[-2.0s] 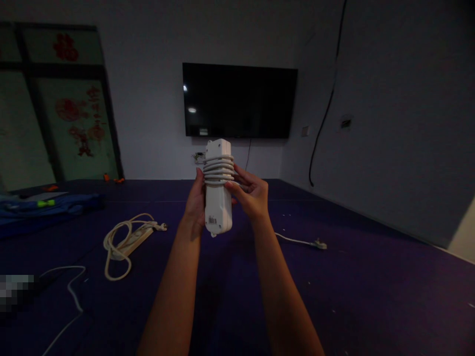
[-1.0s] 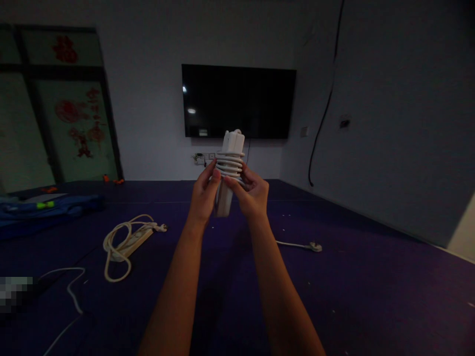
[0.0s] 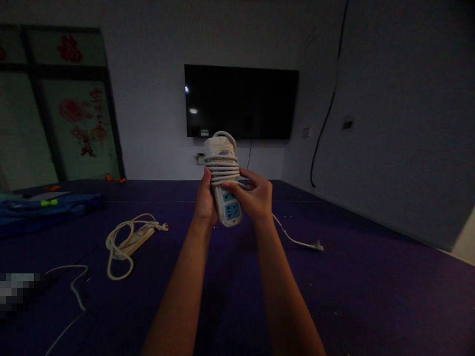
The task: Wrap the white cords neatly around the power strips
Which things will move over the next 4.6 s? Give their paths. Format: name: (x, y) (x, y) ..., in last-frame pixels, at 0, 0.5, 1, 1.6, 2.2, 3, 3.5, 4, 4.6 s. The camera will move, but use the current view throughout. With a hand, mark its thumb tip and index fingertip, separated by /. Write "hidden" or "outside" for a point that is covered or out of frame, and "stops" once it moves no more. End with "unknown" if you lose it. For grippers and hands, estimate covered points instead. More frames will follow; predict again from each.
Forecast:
left hand: (208, 165)/(231, 165) (210, 167)/(237, 171) (224, 170)/(231, 177) (207, 171)/(218, 178) (207, 168)/(222, 174) (224, 170)/(236, 172) (226, 171)/(232, 179) (216, 169)/(244, 181) (231, 173)/(233, 172)
right hand: (225, 184)/(231, 167) (225, 183)/(227, 175) (227, 182)/(234, 169) (224, 189)/(222, 173) (234, 180)/(229, 181) (238, 180)/(227, 180) (233, 184)/(230, 169) (238, 186)/(238, 169) (232, 183)/(239, 166)

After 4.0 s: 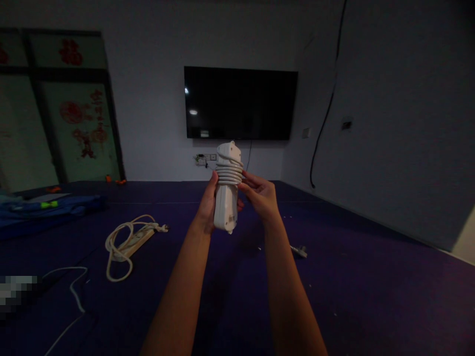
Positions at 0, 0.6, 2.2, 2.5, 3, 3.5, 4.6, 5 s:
left hand: (215, 170)/(244, 182) (230, 173)/(233, 173) (206, 165)/(232, 171) (209, 169)/(239, 177) (214, 171)/(237, 180) (215, 170)/(231, 174) (224, 172)/(230, 174) (211, 166)/(228, 171)
right hand: (237, 186)/(238, 170) (232, 184)/(239, 167) (237, 181)/(230, 168) (239, 182)/(231, 165) (233, 188)/(242, 158) (227, 188)/(237, 159) (230, 185)/(239, 163) (231, 188)/(236, 163)

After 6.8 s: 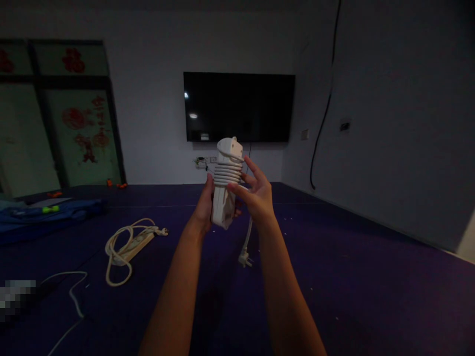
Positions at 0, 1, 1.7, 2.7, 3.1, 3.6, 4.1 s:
white power strip with blue sockets: (226, 183) (219, 181) (204, 182) (215, 187) (224, 186) (229, 173) (213, 176)
left hand: (211, 174)/(240, 182) (213, 172)/(223, 179) (192, 171)/(210, 176) unknown
right hand: (229, 185)/(244, 156) (226, 191)/(234, 166) (225, 186)/(231, 167) (223, 185)/(231, 161) (230, 185)/(239, 156) (222, 187)/(250, 148) (229, 187)/(247, 153)

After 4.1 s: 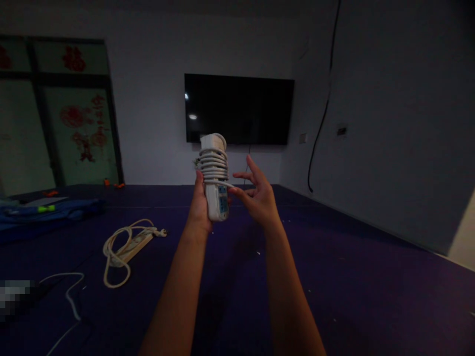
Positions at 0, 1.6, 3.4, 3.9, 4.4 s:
white power strip with blue sockets: (215, 178) (205, 184) (223, 193) (218, 189) (240, 204)
left hand: (199, 170)/(226, 175) (194, 175)/(208, 182) (217, 186)/(219, 191) (215, 189)/(215, 191) (233, 194)/(237, 203)
right hand: (230, 190)/(248, 156) (218, 190)/(217, 176) (234, 184)/(218, 186) (221, 196)/(216, 191) (240, 205)/(239, 205)

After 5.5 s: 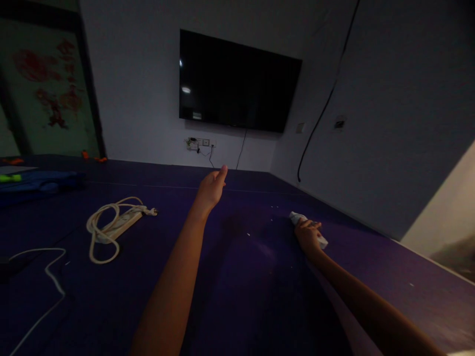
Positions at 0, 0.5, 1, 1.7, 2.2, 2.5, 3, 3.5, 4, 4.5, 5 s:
left hand: (224, 166)/(227, 180) (220, 164)/(224, 178) (218, 163)/(223, 178) (218, 163)/(222, 179) (218, 165)/(221, 178) (217, 165)/(220, 177) (217, 165)/(219, 177) (209, 163)/(213, 175) (189, 159)/(195, 170) (185, 185)/(170, 180) unknown
right hand: (300, 230)/(301, 220) (310, 238)/(295, 218) (310, 238)/(293, 217) (296, 235)/(283, 227) (284, 240)/(276, 239) (286, 239)/(276, 235) (303, 239)/(305, 230) (303, 234)/(308, 225) (231, 217)/(231, 229) (212, 239)/(218, 251) (212, 238)/(216, 249)

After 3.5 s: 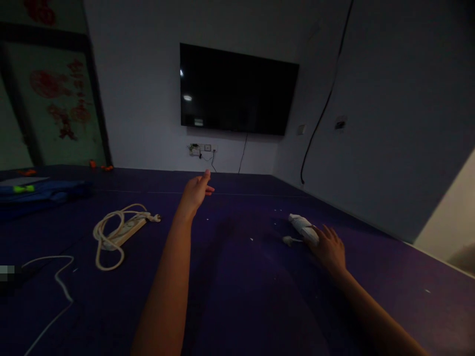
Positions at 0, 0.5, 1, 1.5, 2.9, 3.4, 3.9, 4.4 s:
cream power strip with looped cord: (125, 232) (125, 232) (125, 232) hidden (196, 237) (192, 241) stops
left hand: (208, 170)/(213, 181) (188, 166)/(195, 177) (187, 191)/(172, 187) unknown
right hand: (307, 238)/(312, 228) (232, 221)/(233, 234) (214, 244)/(220, 257) (214, 243)/(219, 255) (227, 246)/(228, 253) (229, 246)/(232, 251) (237, 245)/(231, 232) (206, 325)/(199, 272)

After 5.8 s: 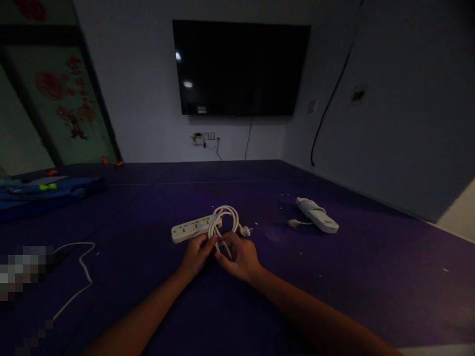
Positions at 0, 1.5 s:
right hand: (216, 255)/(220, 244) (219, 244)/(223, 237)

